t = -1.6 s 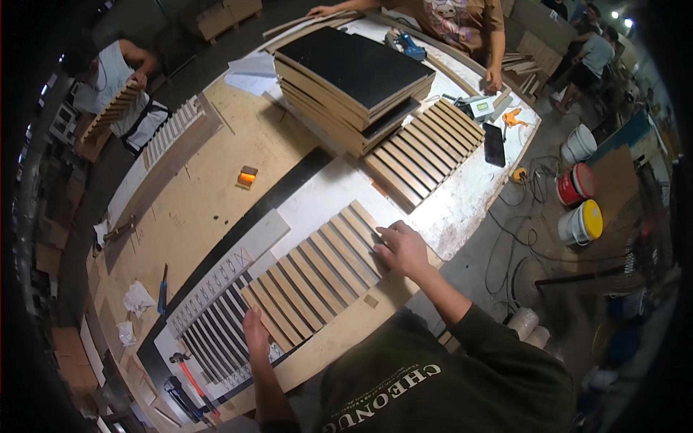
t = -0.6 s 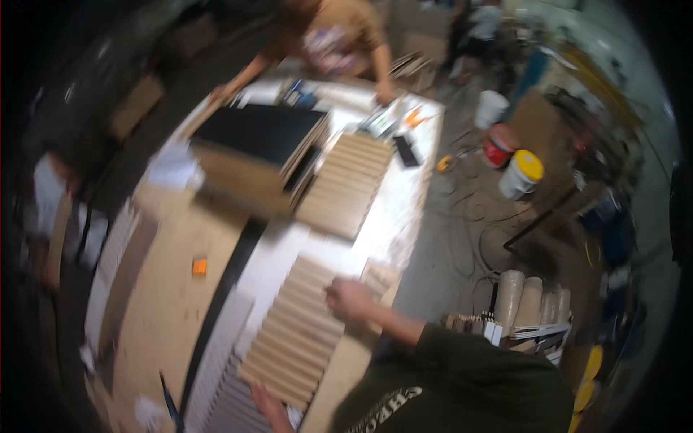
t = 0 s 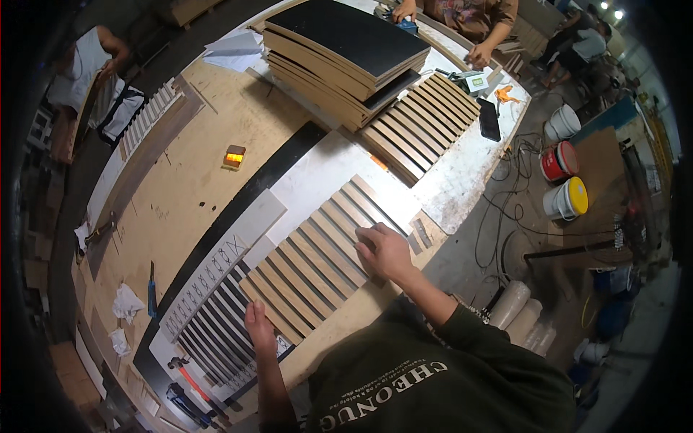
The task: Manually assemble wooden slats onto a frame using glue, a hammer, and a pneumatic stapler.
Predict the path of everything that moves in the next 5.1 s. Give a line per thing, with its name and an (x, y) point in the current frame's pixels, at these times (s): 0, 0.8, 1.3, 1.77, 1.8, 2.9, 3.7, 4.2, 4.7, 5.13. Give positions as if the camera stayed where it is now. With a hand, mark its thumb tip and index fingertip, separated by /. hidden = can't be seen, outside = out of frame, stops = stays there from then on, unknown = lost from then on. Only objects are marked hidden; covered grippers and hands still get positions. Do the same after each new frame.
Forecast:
curved slatted wooden panel: (321, 260) (320, 258) (320, 259) (322, 260) (323, 259) (245, 314) (249, 328) (312, 279) (367, 216) (358, 214)
left hand: (257, 302)/(263, 301) (256, 303)/(264, 301) (256, 306)/(264, 307) (265, 299)/(270, 300) (267, 298)/(271, 298) (190, 373)/(183, 357) (188, 373)/(192, 354) (210, 324)/(220, 311) (249, 249)/(269, 241) (242, 254)/(258, 248)
right hand: (360, 246)/(362, 233) (369, 232)/(374, 224) (369, 234)/(375, 225) (385, 221)/(393, 201) (387, 221)/(395, 200) (313, 274)/(308, 252) (311, 280)/(314, 262) (430, 211)/(409, 211) (458, 168)/(450, 168) (440, 164)/(429, 166)

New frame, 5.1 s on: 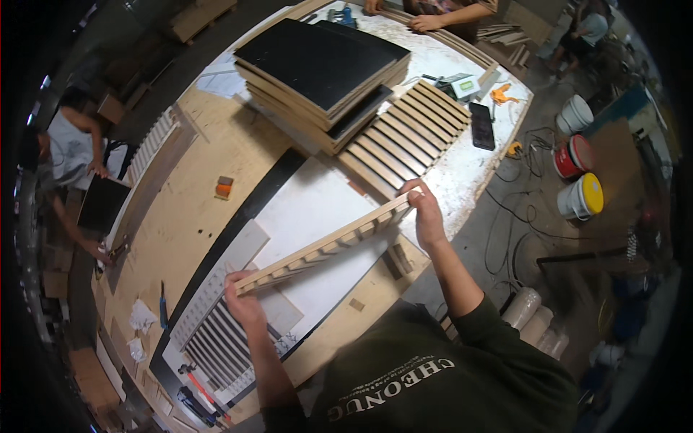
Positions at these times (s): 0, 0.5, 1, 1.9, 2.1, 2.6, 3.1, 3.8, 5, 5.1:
curved slatted wooden panel: (327, 248) (331, 244) (324, 246) (313, 256) (309, 264) (339, 263) (344, 253) (346, 258) (349, 248) (349, 248)
claw hammer with orange handle: (199, 388) (199, 388) (199, 388) (199, 388) hidden hidden hidden (210, 295) (219, 288) (214, 292)
left hand: (229, 282)/(243, 276) (227, 282)/(241, 276) (235, 283)/(237, 268) (214, 334)/(199, 330) (204, 248)/(189, 244) (192, 269)/(177, 263) (181, 322)/(190, 313) (214, 298)/(212, 286) (224, 287)/(225, 274) (222, 290)/(221, 276)
right hand: (413, 193)/(403, 194) (414, 195)/(400, 197) (393, 209)/(405, 179) (321, 262)/(304, 245) (301, 268)/(287, 250) (313, 266)/(306, 252) (276, 270)/(280, 259) (276, 272)/(282, 267) (262, 269)/(280, 255) (261, 271)/(280, 257)

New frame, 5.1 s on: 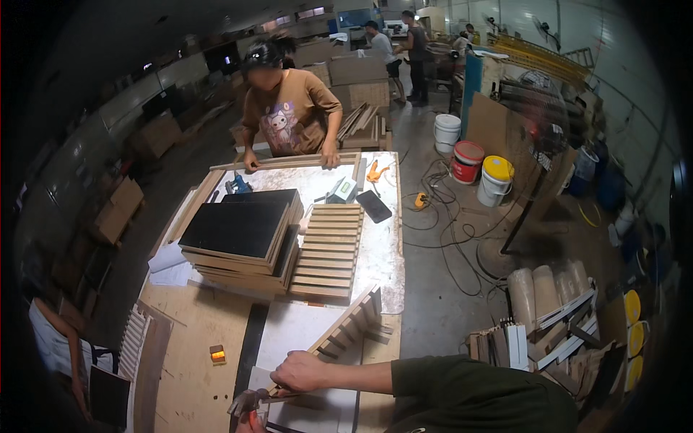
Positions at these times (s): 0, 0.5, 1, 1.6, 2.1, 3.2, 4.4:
claw hammer with orange handle: (252, 422) (260, 418) (271, 419) (263, 417) (263, 414) (247, 412) (284, 428)
left hand: (258, 419)/(251, 410) (260, 416)/(254, 410) (272, 416)/(267, 416) (265, 419)/(260, 410) (269, 415)/(261, 409) (266, 421)/(258, 419) (283, 422)/(278, 418)

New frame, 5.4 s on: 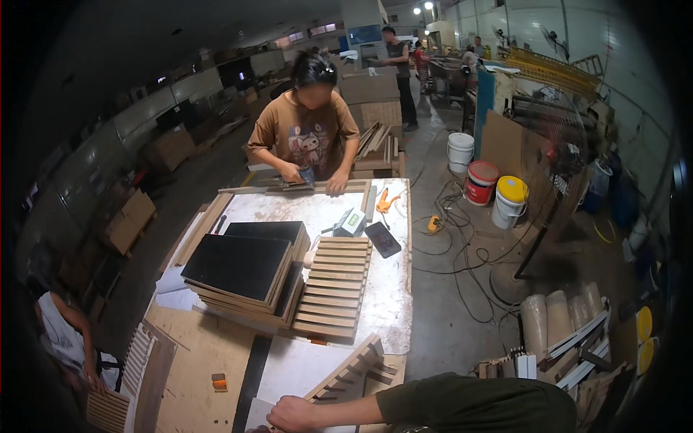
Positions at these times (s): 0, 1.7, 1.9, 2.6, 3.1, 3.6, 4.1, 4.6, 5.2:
curved slatted wooden panel: (338, 384) (308, 382) (313, 382) (314, 383) (313, 384) (309, 387) (296, 385) stops
claw hammer with orange handle: (258, 430) (248, 410) (240, 410) (261, 413) (274, 412) (280, 416) (286, 411) (293, 423) (315, 419)
left hand: outside (252, 413)/(247, 406) (244, 408)/(239, 405) (266, 414)/(262, 410) (279, 413)/(274, 412) (287, 417)/(283, 412) (289, 414)/(286, 410) (300, 419)/(293, 414) (324, 417)/(319, 409)
right hand: (277, 431)/(287, 422) (331, 377)/(332, 373) (330, 380)/(332, 376) (327, 382)/(332, 376) (379, 380)/(376, 366) (376, 384)/(362, 373) (353, 388)/(342, 376) stops

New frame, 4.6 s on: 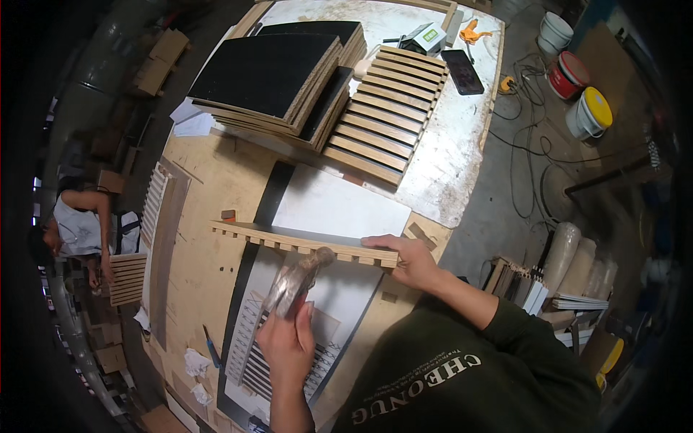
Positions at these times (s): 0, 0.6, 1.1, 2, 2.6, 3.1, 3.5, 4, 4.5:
curved slatted wooden panel: (305, 245) (306, 245) (306, 245) (290, 259) (291, 273) (334, 253) (334, 260) (311, 257) (313, 269)
claw hammer with orange handle: (292, 309) (322, 307) (291, 321) hidden hidden (310, 359) stops
left hand: (303, 305)/(296, 295) (334, 305)/(330, 292) (300, 321)/(294, 310) (258, 298)/(268, 281) (271, 323)/(263, 305) (327, 323)/(298, 298) (315, 319)/(287, 292) (245, 283)/(261, 277) (227, 283)/(247, 279)
right hand: (377, 261)/(369, 243) (377, 260)/(368, 243) (376, 262)/(366, 242) (389, 263)/(361, 258) (337, 264)/(323, 242) (373, 230)/(366, 211) (371, 232)/(365, 213) (359, 233)/(356, 202) (363, 239)/(359, 209)

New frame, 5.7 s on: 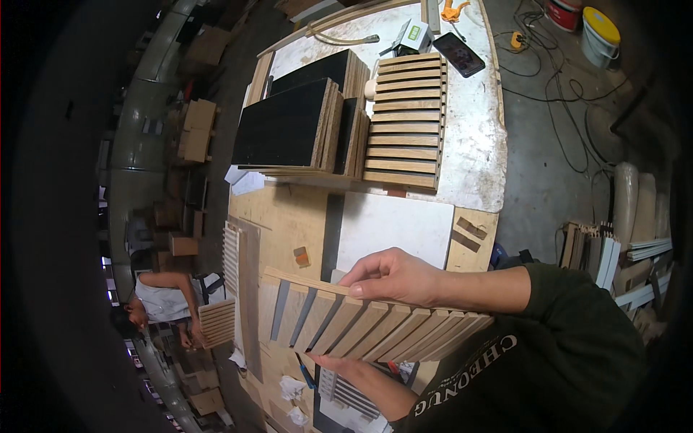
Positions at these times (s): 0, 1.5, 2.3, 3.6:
curved slatted wooden panel: (366, 323) (363, 311) (367, 314) (379, 316)
left hand: (308, 340)/(307, 321) (296, 345)/(281, 329) (259, 336)/(260, 308) (309, 347)/(313, 324)
right hand: (352, 292)/(343, 290) (298, 239)/(289, 242) (294, 247)/(284, 255) (361, 289)/(363, 290)

